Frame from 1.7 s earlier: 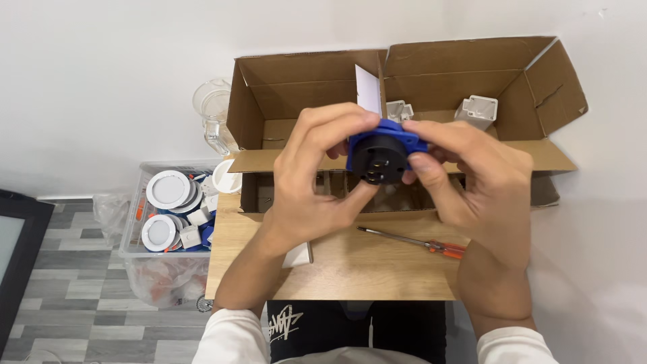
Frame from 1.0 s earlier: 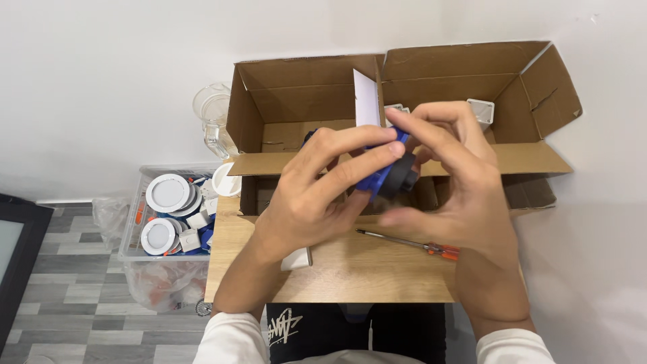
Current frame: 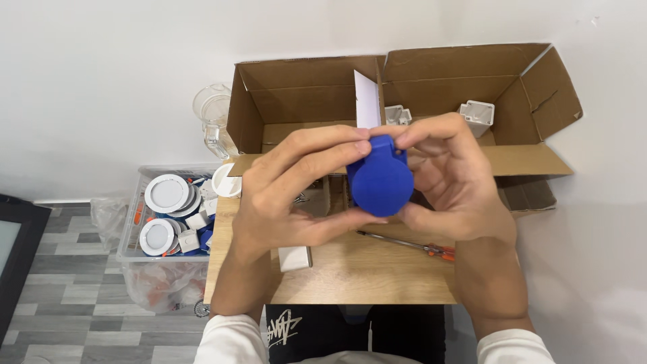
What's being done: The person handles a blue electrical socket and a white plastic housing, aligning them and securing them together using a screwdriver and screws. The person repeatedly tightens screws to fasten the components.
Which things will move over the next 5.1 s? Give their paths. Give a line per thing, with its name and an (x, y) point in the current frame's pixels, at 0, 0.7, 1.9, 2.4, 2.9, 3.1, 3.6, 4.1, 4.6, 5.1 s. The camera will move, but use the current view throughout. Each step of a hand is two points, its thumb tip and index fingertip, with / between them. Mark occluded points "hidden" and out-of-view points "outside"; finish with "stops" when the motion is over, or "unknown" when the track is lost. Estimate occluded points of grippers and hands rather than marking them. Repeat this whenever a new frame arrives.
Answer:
blue electrical socket with flip lid: (380, 178) (343, 172) (371, 175) (373, 173) (316, 127) (299, 106) (309, 127) (331, 149) hidden hidden
white plastic housing: (295, 258) (295, 258) (295, 258) (295, 258) (295, 258) (295, 258) (295, 258) (276, 262) (347, 171) (376, 155)
left hand: (387, 212)/(365, 148) (321, 133)/(326, 136) (374, 217)/(358, 139) (374, 210)/(364, 137) (350, 137)/(315, 101) (321, 125)/(299, 87) (314, 146)/(303, 114) (313, 114)/(296, 100) (316, 152)/(319, 86) (387, 196)/(370, 102)
right hand: (392, 205)/(406, 149) (361, 201)/(356, 140) (383, 217)/(382, 128) (386, 215)/(390, 125) (336, 206)/(348, 130) (294, 272)/(282, 240) (294, 285)/(275, 248) (301, 276)/(279, 246) (354, 194)/(366, 120) (371, 191)/(391, 119)

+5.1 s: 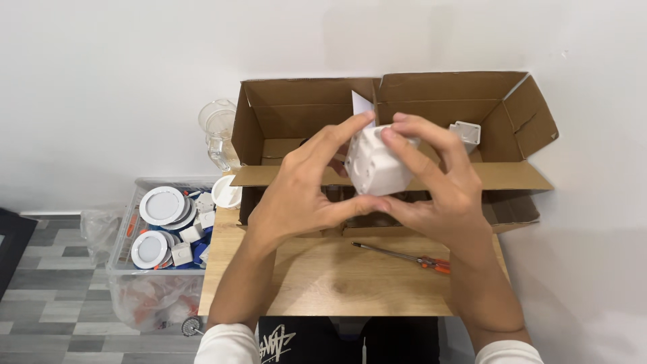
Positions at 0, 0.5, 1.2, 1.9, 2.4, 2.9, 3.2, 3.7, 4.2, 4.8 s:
white plastic housing: (378, 162) (395, 175) (381, 171) (375, 170) (382, 173) (382, 166) (388, 175) (389, 171) (391, 177) (402, 180)
left hand: (385, 203)/(370, 118) (385, 217)/(376, 152) (367, 196)/(368, 132) (356, 195)/(364, 125) (374, 209)/(364, 150) (370, 207)/(366, 136) (347, 182)/(373, 163) (377, 224)/(355, 135) (404, 231)/(361, 139) (412, 223)/(396, 152)
right hand: (370, 198)/(389, 134) (431, 209)/(398, 124) (380, 218)/(406, 124) (384, 197)/(404, 135) (387, 211)/(423, 138) (363, 203)/(417, 183) (399, 224)/(434, 130) (416, 195)/(414, 129) (412, 182)/(386, 143) (420, 185)/(402, 156)

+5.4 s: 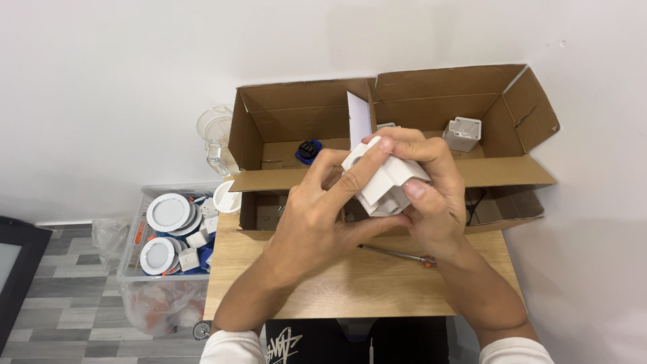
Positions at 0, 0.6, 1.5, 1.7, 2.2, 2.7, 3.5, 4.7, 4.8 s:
white plastic housing: (383, 179) (384, 179) (383, 179) (383, 179) (374, 189) (390, 192) stops
left hand: (404, 219)/(385, 150) (403, 217)/(385, 151) (405, 218)/(384, 149) (407, 217)/(384, 150) (400, 247)/(355, 160) (390, 205)/(381, 149) (377, 190)/(399, 173) stops
right hand: (411, 182)/(390, 154) (410, 181)/(390, 155) (410, 183)/(391, 155) (410, 182)/(388, 153) (400, 192)/(364, 150) (393, 196)/(379, 155) (385, 196)/(384, 168) (389, 198)/(385, 172) (390, 198)/(385, 174)

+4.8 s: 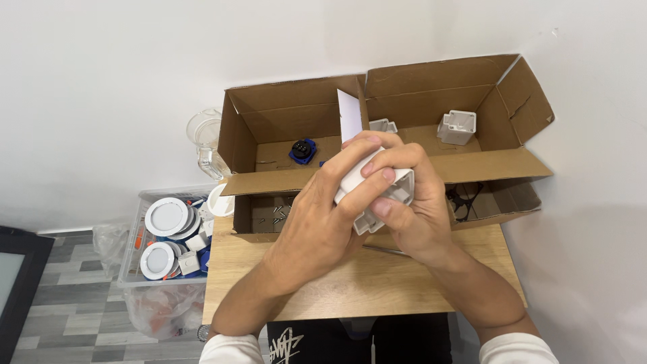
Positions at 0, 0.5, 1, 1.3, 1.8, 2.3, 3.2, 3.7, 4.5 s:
left hand: (368, 192)/(386, 173) (366, 191)/(385, 174) (368, 191)/(385, 171) (373, 198)/(384, 174) (376, 201)/(380, 176) (370, 203)/(377, 174) (351, 215)/(362, 173) (342, 214)/(362, 173) (341, 213)/(358, 170)
right hand: (376, 200)/(372, 174) (368, 203)/(369, 172) (368, 201)/(369, 170) (367, 204)/(366, 170) (369, 203)/(364, 171) (367, 205)/(363, 166) (354, 222)/(350, 163) (357, 219)/(350, 164) (352, 217)/(350, 163)

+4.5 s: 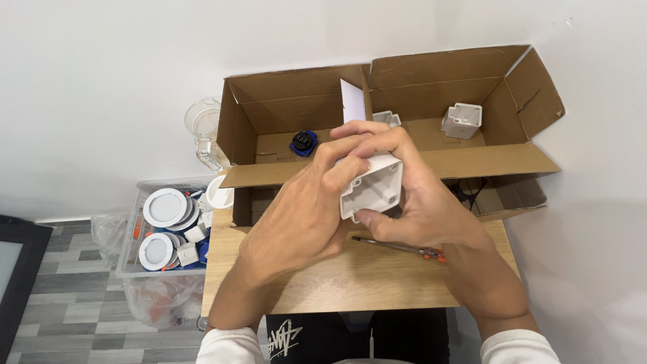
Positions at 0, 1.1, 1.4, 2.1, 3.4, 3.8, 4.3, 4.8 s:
left hand: (344, 207)/(364, 163) (345, 207)/(364, 163) (344, 208)/(365, 162) (346, 202)/(367, 166) (339, 214)/(361, 181) (336, 213)/(362, 177) (344, 194)/(357, 159) (353, 195)/(355, 169)
right hand: (356, 212)/(356, 156) (357, 211)/(357, 157) (357, 213)/(357, 156) (362, 215)/(354, 156) (359, 223)/(349, 171) (353, 219)/(349, 171) (352, 206)/(357, 148) (360, 214)/(360, 159)

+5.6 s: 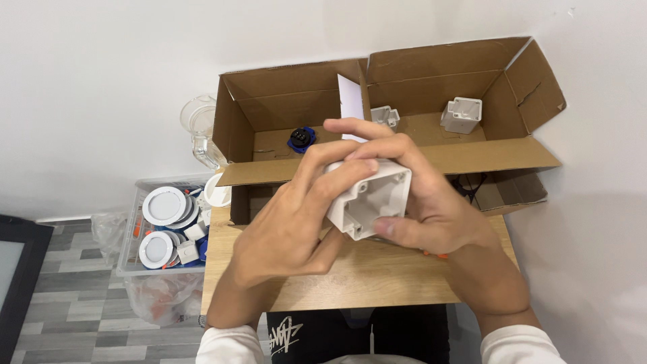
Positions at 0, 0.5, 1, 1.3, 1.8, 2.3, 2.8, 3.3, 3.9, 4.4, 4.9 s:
white plastic housing: (369, 197) (368, 211) (366, 217) (364, 215) (347, 188) (352, 205) (355, 239) (358, 243) stops
left hand: (345, 214)/(370, 166) (365, 238)/(370, 199) (361, 239)/(367, 197) (355, 238)/(356, 198) (338, 203)/(313, 189) (358, 223)/(330, 152) (380, 234)/(355, 178) (365, 213)/(357, 191) (374, 232)/(359, 196) (371, 228)/(356, 197) (368, 224)/(357, 195)
right hand: (375, 219)/(355, 163) (363, 235)/(340, 186) (357, 241)/(330, 195) (400, 211)/(354, 163) (479, 185)/(463, 189) (404, 266)/(423, 204) (369, 264)/(388, 214) (373, 236)/(383, 213) (376, 241)/(383, 224) stops

